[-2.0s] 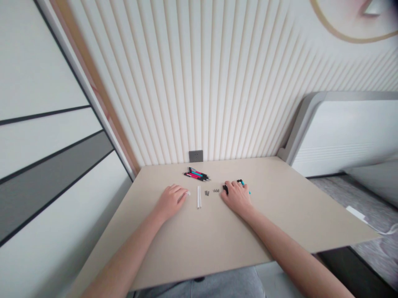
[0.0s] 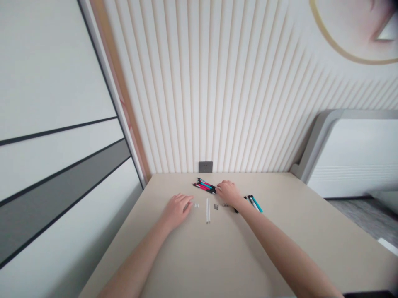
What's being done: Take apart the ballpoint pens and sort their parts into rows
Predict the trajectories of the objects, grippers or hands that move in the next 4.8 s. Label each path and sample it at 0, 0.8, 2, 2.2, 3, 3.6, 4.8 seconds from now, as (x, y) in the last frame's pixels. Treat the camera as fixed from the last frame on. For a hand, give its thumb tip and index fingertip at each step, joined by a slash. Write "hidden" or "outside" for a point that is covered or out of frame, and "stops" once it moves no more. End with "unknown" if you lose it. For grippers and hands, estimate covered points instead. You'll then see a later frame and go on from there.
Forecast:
pink pen barrel: (201, 186) (203, 203) (204, 204) (204, 204) (203, 203) (203, 202) (201, 200)
right hand: (217, 190)/(219, 188) (224, 204)/(222, 210) (226, 203)/(226, 210) (225, 205)/(223, 207) (225, 204)/(223, 204) (228, 201)/(223, 200) (234, 207)/(229, 204)

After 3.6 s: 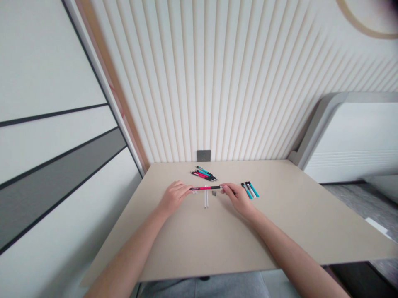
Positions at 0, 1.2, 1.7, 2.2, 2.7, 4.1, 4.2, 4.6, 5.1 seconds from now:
black pen grip: (215, 187) (214, 185) (214, 186) (214, 188) (218, 195) (215, 197) (216, 199) (218, 195) (218, 194)
left hand: (192, 192)/(194, 189) (191, 190)/(192, 188) (192, 191)/(193, 188) (192, 191)/(193, 189) (195, 197)/(197, 195) (191, 194)/(195, 190) (192, 196)/(196, 192) (196, 198)/(196, 198) (195, 196)/(193, 201)
right hand: (224, 188)/(220, 187) (231, 193)/(226, 191) (227, 194)/(222, 190) (227, 190)/(223, 187) (221, 195)/(219, 200) (217, 202)/(213, 196) (216, 202)/(213, 198) (219, 197)/(219, 197) (219, 197)/(218, 195)

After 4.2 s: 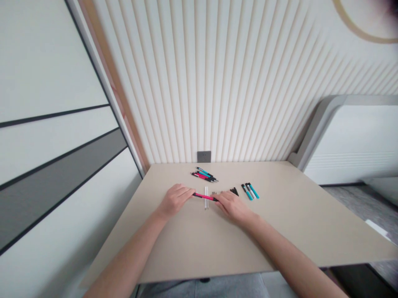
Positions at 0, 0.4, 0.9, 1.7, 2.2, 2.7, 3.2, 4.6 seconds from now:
pink pen barrel: (202, 196) (203, 196) (203, 196) (203, 195) (204, 196) (203, 195) (193, 182) (202, 199)
black pen grip: (216, 199) (218, 196) (218, 195) (219, 196) (220, 197) (218, 196) (224, 209) (217, 216)
white ink refill: hidden hidden hidden hidden hidden hidden (211, 209) (206, 219)
left hand: (192, 197)/(196, 193) (196, 199)/(196, 198) (195, 197)/(193, 202) (195, 198)/(195, 197) (196, 199)/(196, 199) (195, 197)/(195, 197) (185, 187)/(186, 187) (197, 200)/(197, 198)
right hand: (216, 203)/(213, 199) (219, 198)/(219, 198) (219, 198)/(218, 196) (216, 199)/(216, 195) (216, 200)/(215, 196) (218, 199)/(215, 197) (219, 209)/(218, 211) (212, 206)/(207, 204)

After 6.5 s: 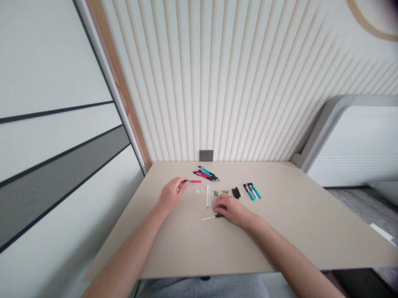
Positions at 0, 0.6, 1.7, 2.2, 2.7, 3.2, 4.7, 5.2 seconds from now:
pink pen barrel: (192, 181) (189, 178) (189, 179) (189, 179) (190, 180) (202, 181) (259, 190) (258, 189)
small white clicker piece: (214, 208) (206, 193) (198, 190) (197, 190) hidden hidden hidden hidden
left hand: (187, 184)/(187, 182) (185, 182)/(185, 180) (185, 182)/(185, 181) (186, 182)/(186, 181) (186, 182)/(187, 181) (190, 186)/(193, 181) (197, 190)/(199, 189) (203, 201)/(205, 201)
right hand: (215, 210)/(215, 213) (209, 194)/(208, 195) (200, 193)/(199, 193) (198, 193)/(198, 191) (200, 187)/(200, 186) (202, 187)/(202, 187) (261, 190)/(258, 190) (227, 216)/(223, 210)

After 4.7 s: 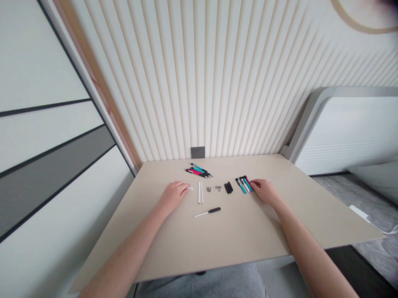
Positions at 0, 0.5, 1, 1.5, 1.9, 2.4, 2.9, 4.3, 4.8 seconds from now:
black pen grip: (215, 210) (215, 210) (207, 192) (212, 198) (211, 208) (214, 214) stops
white ink refill: (201, 214) (202, 214) (197, 194) (193, 190) (194, 190) (197, 198) (197, 196) stops
small metal spring: hidden hidden hidden hidden hidden hidden (205, 199) (210, 192) (213, 190)
left hand: (189, 189)/(191, 187) (195, 200)/(198, 199) (194, 198)/(196, 197) (185, 190)/(187, 190) (186, 191)/(187, 192) (190, 197)/(192, 198) (190, 194)/(192, 194) (193, 196)/(197, 194) (198, 200)/(200, 194)
right hand: (252, 183)/(250, 184) (220, 212)/(216, 206) (208, 195)/(205, 194) (216, 200)/(210, 200) (213, 210)/(207, 208) (209, 199)/(207, 199) (209, 201)/(204, 201) (213, 193)/(210, 194) (215, 192)/(213, 192)

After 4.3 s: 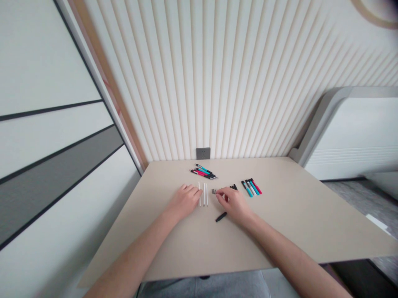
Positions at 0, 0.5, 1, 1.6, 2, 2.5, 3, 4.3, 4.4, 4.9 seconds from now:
black pen grip: (221, 217) (221, 217) (221, 217) (221, 217) (221, 217) (221, 217) (221, 217) (240, 182) (241, 183) (239, 187)
left hand: (198, 197)/(202, 195) (203, 201)/(205, 196) (207, 207)/(205, 201) (208, 206)/(208, 199) (207, 206)/(207, 200) (207, 206)/(208, 200) (208, 206)/(209, 199) (191, 190)/(195, 187) stops
right hand: (219, 195)/(216, 196) (220, 194)/(218, 194) (218, 195)/(218, 197) (219, 193)/(219, 196) (218, 194)/(216, 193) (218, 194)/(216, 193) (217, 193)/(217, 193) (239, 180)/(238, 181) (240, 182)/(238, 182) (240, 184)/(239, 186)

